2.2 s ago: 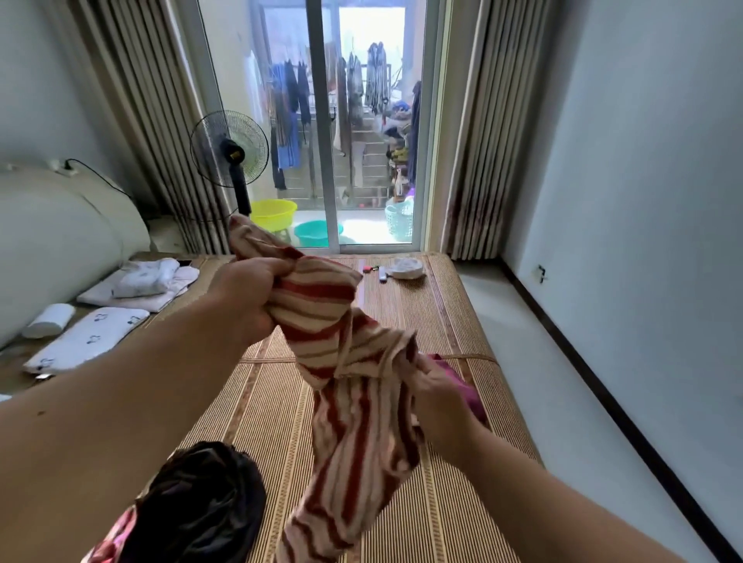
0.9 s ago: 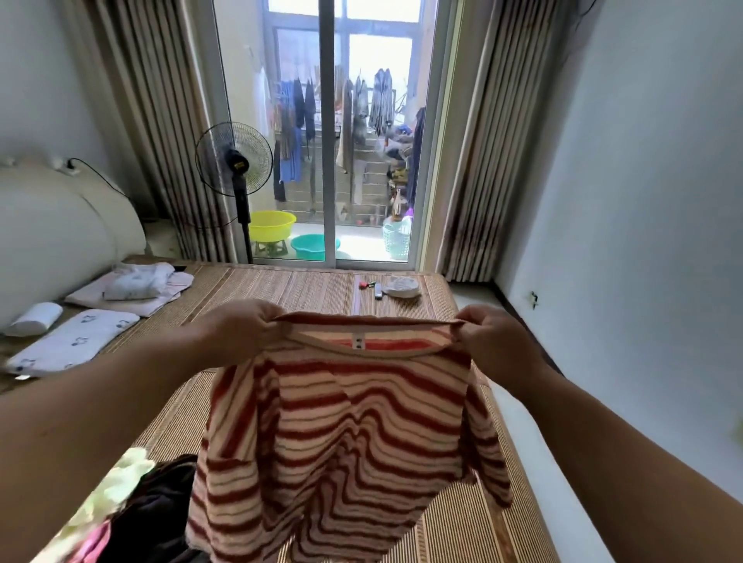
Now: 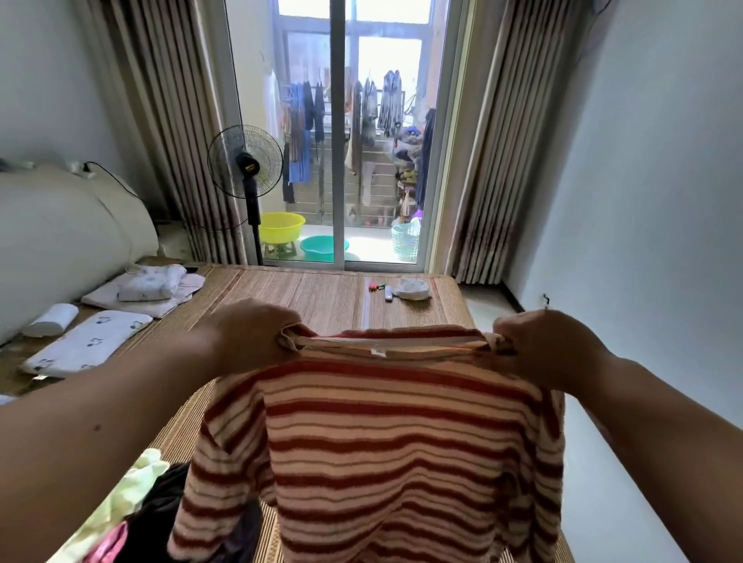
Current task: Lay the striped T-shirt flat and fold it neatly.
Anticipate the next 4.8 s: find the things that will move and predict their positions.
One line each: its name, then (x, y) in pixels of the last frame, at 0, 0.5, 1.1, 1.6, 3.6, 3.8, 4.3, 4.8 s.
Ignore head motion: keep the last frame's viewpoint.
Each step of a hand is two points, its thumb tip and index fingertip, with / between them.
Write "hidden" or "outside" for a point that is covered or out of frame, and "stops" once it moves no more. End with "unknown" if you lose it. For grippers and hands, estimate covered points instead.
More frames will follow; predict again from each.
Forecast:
red and white striped T-shirt: (389, 453) (376, 440) (396, 501) (403, 528) (386, 546) (391, 557) (392, 548) (392, 546)
left hand: (304, 344)/(290, 342) (256, 340)/(259, 346) (283, 429)/(275, 437) (319, 463)/(314, 471) (317, 494)/(315, 485) outside/(306, 553) outside outside
right hand: (473, 346)/(518, 350) (516, 328)/(514, 338) (518, 416)/(526, 444) (489, 460)/(489, 472) (500, 524)/(512, 514) outside outside outside

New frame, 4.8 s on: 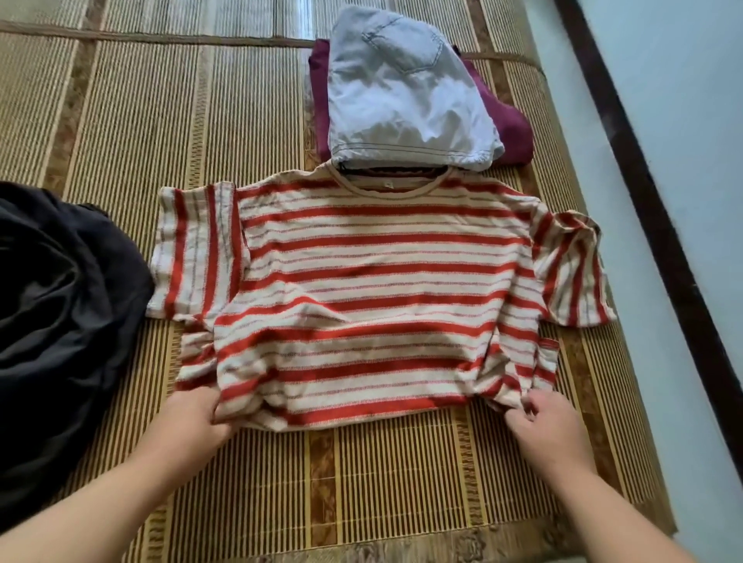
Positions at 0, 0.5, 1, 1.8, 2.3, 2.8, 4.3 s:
red and white striped T-shirt: (377, 300) (376, 309) (382, 298) (392, 400) (389, 387) (380, 393) (419, 336)
left hand: (239, 419)/(240, 417) (243, 305)/(240, 279) (282, 387)/(288, 385) outside (269, 516)/(223, 464) (336, 515)/(321, 448) (490, 313)/(466, 232)
right hand: (515, 410)/(518, 421) (510, 300)/(533, 284) (511, 317)/(507, 327) (660, 541)/(644, 542) (555, 468)/(578, 436) (537, 442)/(566, 397) (603, 282)/(594, 296)

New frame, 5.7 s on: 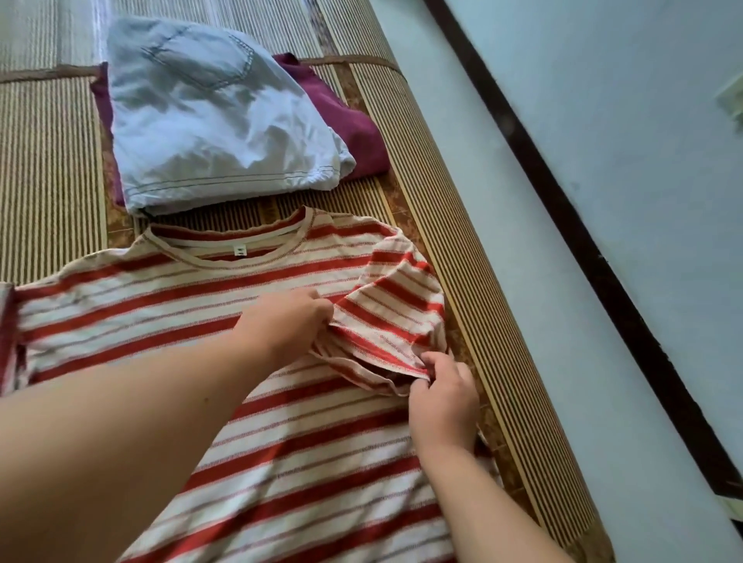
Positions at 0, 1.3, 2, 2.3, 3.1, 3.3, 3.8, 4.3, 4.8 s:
red and white striped T-shirt: (279, 406) (225, 438) (122, 398) (79, 401) (227, 433) (230, 428) (234, 422) (272, 396) (251, 371)
left hand: (328, 314)/(328, 319) (218, 330)/(217, 303) outside outside (130, 417)/(131, 371) (99, 386)/(68, 331) (128, 349)/(80, 305) (146, 285)/(129, 270) (77, 222)/(55, 225)
right hand: (432, 371)/(423, 347) (254, 432)/(271, 371) outside outside (150, 323)/(176, 259) (209, 282)/(210, 279) (181, 320)/(203, 275) (335, 264)/(344, 211) (339, 196)/(334, 199)

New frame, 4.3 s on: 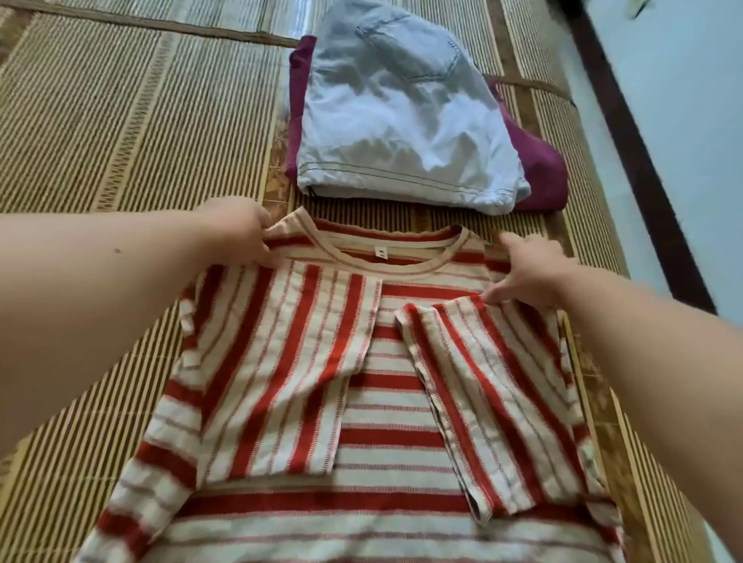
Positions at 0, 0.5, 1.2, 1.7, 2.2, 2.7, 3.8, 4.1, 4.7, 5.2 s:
red and white striped T-shirt: (371, 424) (381, 397) outside outside outside outside outside outside outside outside
left hand: (282, 263)/(269, 242) (258, 183)/(243, 181) outside outside outside/(224, 462) (96, 456)/(172, 397) (181, 401)/(207, 395) (319, 430)/(334, 421) (591, 413)/(599, 411) (585, 487)/(610, 421)
right hand: (476, 298)/(496, 241) (525, 227)/(520, 229) outside outside outside/(390, 500) outside outside outside outside (561, 527)/(604, 466)

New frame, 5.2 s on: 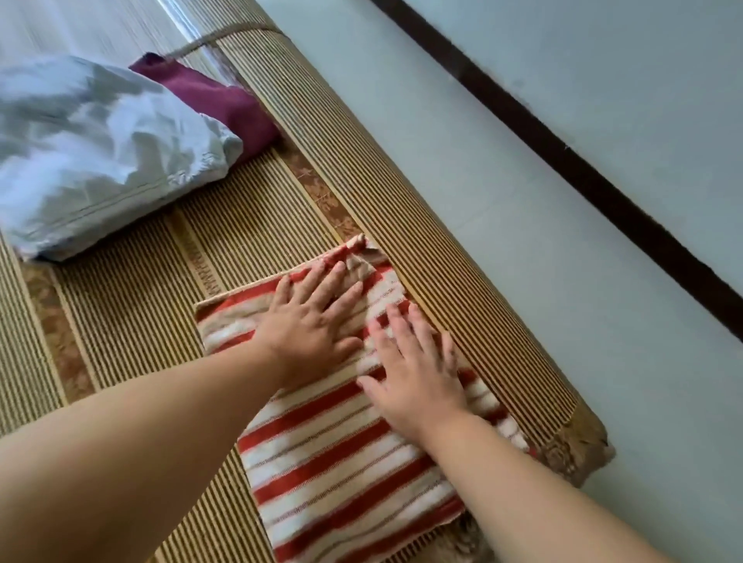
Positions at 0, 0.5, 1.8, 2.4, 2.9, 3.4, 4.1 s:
red and white striped T-shirt: (354, 412) (366, 385) (292, 356) (310, 354) (316, 380) (296, 364) (253, 352)
left hand: (363, 332)/(360, 276) (243, 308)/(226, 282) (253, 374)/(254, 320) (247, 313)/(223, 309) (244, 405)/(254, 383) (207, 387)/(203, 383) (169, 373)/(113, 361)
right hand: (362, 368)/(377, 309) (334, 265)/(360, 210) (325, 341)/(320, 294) (369, 266)/(394, 234) (376, 237)/(364, 250) (329, 272)/(340, 278) (348, 340)/(357, 351)

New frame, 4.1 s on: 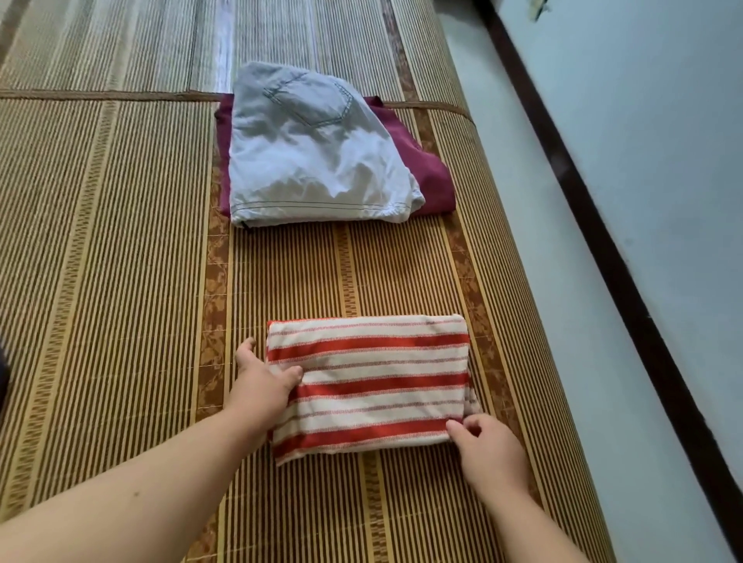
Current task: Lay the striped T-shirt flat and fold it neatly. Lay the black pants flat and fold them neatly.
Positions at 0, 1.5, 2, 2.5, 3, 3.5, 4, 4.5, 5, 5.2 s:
red and white striped T-shirt: (369, 383) (359, 366) (359, 380) (354, 273) (330, 145) (324, 144) (336, 142) stops
left hand: (297, 367)/(254, 331) (296, 368)/(252, 335) (299, 365)/(295, 365) (265, 233)/(268, 225) (305, 155)/(276, 90) (298, 166)/(265, 98) outside unknown
right hand: (451, 415)/(454, 427) (442, 364)/(472, 330) (404, 362)/(418, 357) (397, 235)/(409, 216) (322, 162)/(341, 111) (296, 161)/(321, 102) outside unknown

